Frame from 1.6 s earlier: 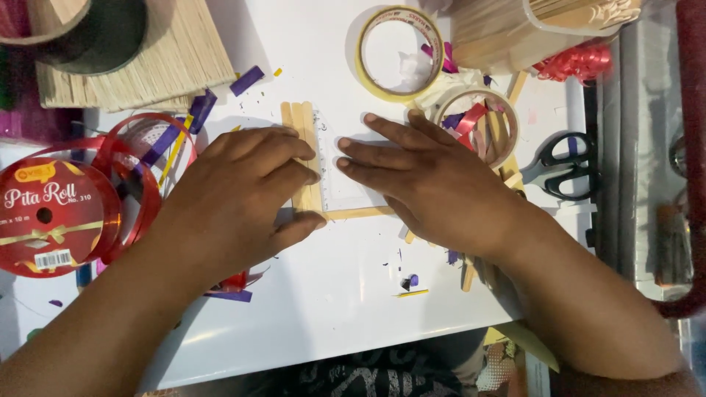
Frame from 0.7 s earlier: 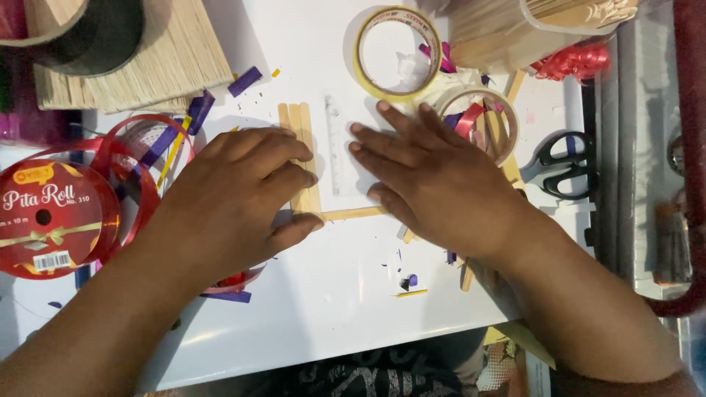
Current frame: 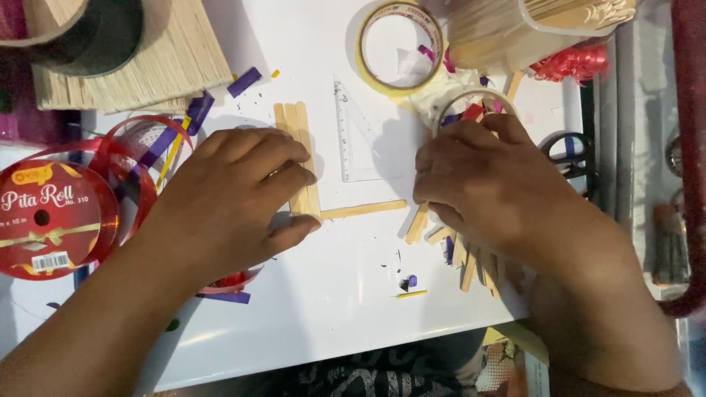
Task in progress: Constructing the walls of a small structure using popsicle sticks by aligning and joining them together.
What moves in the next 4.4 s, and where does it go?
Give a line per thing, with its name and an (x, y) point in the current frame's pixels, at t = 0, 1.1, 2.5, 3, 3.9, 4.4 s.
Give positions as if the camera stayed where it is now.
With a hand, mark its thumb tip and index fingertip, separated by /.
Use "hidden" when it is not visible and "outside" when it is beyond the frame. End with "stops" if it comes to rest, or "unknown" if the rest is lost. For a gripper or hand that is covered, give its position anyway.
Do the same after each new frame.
wooden popsicle stick: (422, 210) (353, 154) (319, 161) stops
right hand: (441, 200)/(427, 201) (351, 161)/(332, 118) (317, 153)/(301, 99) (316, 154)/(300, 101) (316, 153)/(300, 100) (322, 144)/(300, 96)

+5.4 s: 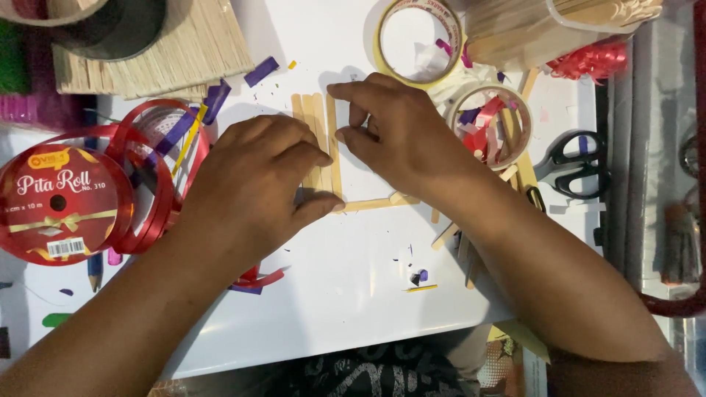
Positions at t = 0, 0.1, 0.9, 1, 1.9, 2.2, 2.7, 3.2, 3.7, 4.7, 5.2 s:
wooden popsicle stick: hidden hidden hidden hidden (422, 179) (410, 149) (367, 149) (353, 149) (352, 148) (348, 149) (346, 148)
left hand: (336, 210)/(322, 165) (337, 209)/(324, 164) (334, 196)/(321, 178) (335, 197)/(319, 181) (343, 196)/(325, 177) (345, 206)/(320, 181) (335, 191)/(327, 174) (334, 197)/(325, 176) (344, 209)/(330, 171) (343, 214)/(328, 170) (343, 206)/(320, 179)
right hand: (342, 131)/(329, 91) (342, 129)/(328, 92) (351, 130)/(334, 117) (360, 135)/(334, 120) (440, 173)/(442, 179) (412, 155)/(389, 123) (365, 132)/(362, 89) (353, 129)/(350, 93) (351, 128)/(350, 94) (346, 127)/(341, 91) (345, 127)/(339, 91)

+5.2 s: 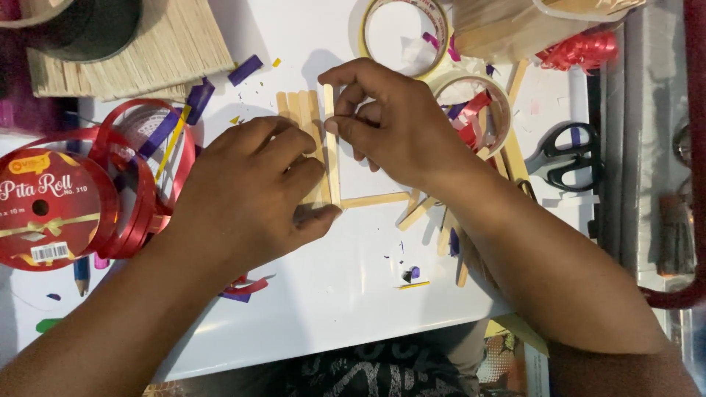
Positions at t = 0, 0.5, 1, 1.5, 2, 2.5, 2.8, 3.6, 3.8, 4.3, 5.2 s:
clear triangular ruler: hidden hidden hidden hidden hidden (368, 119) (376, 120) (387, 122) stops
left hand: (330, 204)/(307, 177) (331, 202)/(307, 177) (333, 202)/(326, 172) (333, 201)/(322, 174) (333, 201)/(322, 176) (334, 179)/(318, 176) (343, 185)/(322, 175) (309, 184)/(329, 137) (316, 198)/(330, 132) (323, 201)/(337, 133) (325, 168)/(338, 170)
right hand: (330, 124)/(323, 87) (327, 124)/(319, 88) (324, 123)/(317, 84) (323, 126)/(318, 87) (330, 124)/(319, 92) (352, 151)/(350, 159) (377, 142)/(370, 146) (384, 216)/(342, 208) (379, 221)/(342, 212) (372, 231)/(341, 213) (403, 202)/(400, 194)

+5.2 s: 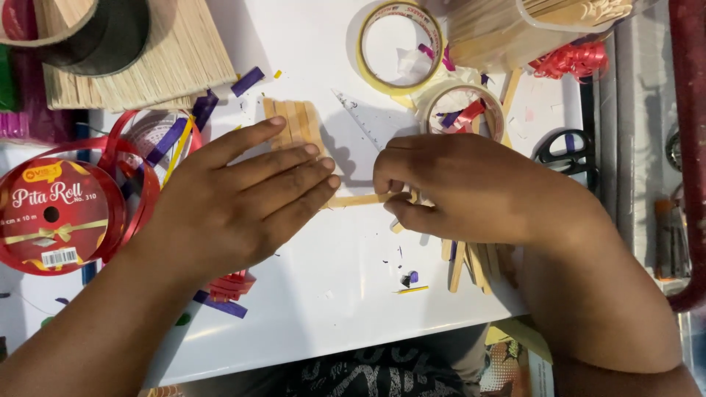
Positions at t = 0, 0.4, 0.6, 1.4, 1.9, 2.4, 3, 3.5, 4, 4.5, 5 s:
popsicle stick wall panel: (301, 156) (312, 155) (317, 140) (318, 164) stops
wooden popsicle stick: (312, 154) (322, 155) (328, 137) (326, 162) (324, 163) (320, 163) (320, 162) (321, 162) (321, 163) hidden hidden
wooden popsicle stick: (321, 154) (332, 155) (339, 137) (336, 162) (333, 164) (329, 163) (329, 162) (329, 162) (329, 163) hidden hidden
wooden popsicle stick: hidden hidden hidden (421, 181) (386, 157) (357, 151) (350, 158) (349, 158) (344, 157) (339, 157) (338, 159)
left hand: (323, 177)/(336, 179) (327, 195)/(346, 190) (330, 202)/(352, 192) (339, 227)/(348, 199) (340, 224)/(329, 183) (339, 223)/(328, 184) (334, 215)/(329, 186) (336, 210)/(329, 187) (343, 202)/(323, 186) (341, 203)/(327, 183) (341, 199)/(335, 189)
right hand: (400, 209)/(397, 201) (395, 226)/(395, 220) (400, 221)/(398, 211) (435, 187)/(434, 181) (383, 165)/(400, 152) (356, 143)/(348, 95) (350, 147)/(344, 106) (345, 146)/(342, 108) (346, 145)/(331, 100) (340, 142)/(328, 91) (337, 143)/(324, 89)

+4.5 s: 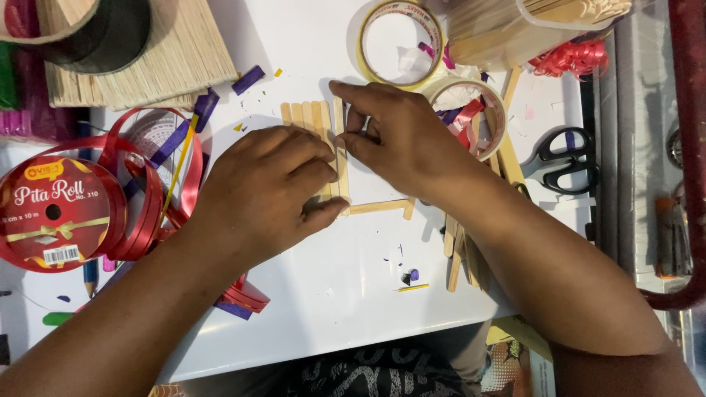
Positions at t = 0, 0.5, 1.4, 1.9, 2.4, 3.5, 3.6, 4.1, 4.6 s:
left hand: (343, 199)/(329, 178) (344, 195)/(337, 184) (341, 191)/(343, 176) (346, 203)/(339, 174) (321, 187)/(337, 173) (356, 202)/(334, 183) (351, 209)/(329, 183) (350, 200)/(328, 187) (347, 214)/(332, 183)
right hand: (342, 138)/(330, 87) (339, 139)/(326, 85) (351, 149)/(335, 112) (373, 157)/(366, 160) (397, 212)/(380, 218) (415, 185)/(405, 181) (428, 193)/(410, 188) (456, 183)/(441, 182) (441, 182)/(424, 175)

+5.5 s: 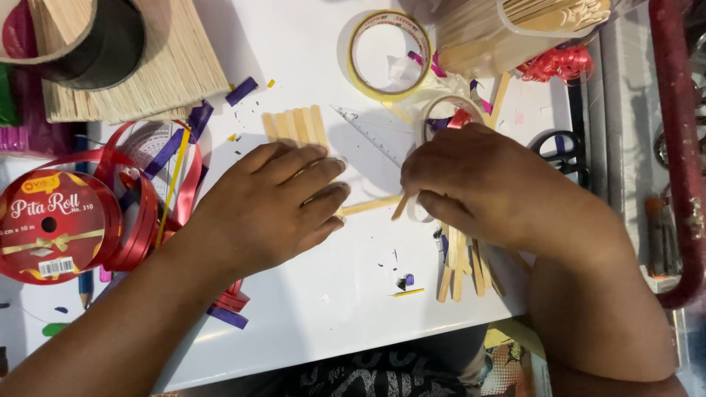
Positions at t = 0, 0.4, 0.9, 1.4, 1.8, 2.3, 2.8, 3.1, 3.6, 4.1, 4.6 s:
wooden popsicle stick: (415, 182) (447, 124) (398, 174) (335, 145) (355, 135) (383, 139) (355, 147) (347, 157) (343, 158) (338, 157) (335, 156)
curled white paper strip: (421, 210) (448, 142) (400, 201) (487, 143) hidden hidden hidden hidden hidden hidden hidden
left hand: (343, 214)/(341, 189) (339, 206)/(337, 193) (344, 222)/(340, 168) (256, 151)/(253, 157) (279, 169)/(277, 165) (322, 188)/(322, 183) (332, 206)/(326, 209) (337, 213)/(325, 218) (333, 205)/(326, 212) (327, 205)/(342, 214) (343, 205)/(325, 216)
right hand: (417, 193)/(413, 195) (468, 133)/(435, 79) (397, 178)/(366, 176) (477, 132)/(441, 100) (503, 141)/(465, 98) (388, 146)/(372, 141) (357, 153)/(359, 136) (344, 159)/(356, 158) (340, 158)/(350, 162) (338, 159)/(351, 162) (335, 159)/(344, 158)

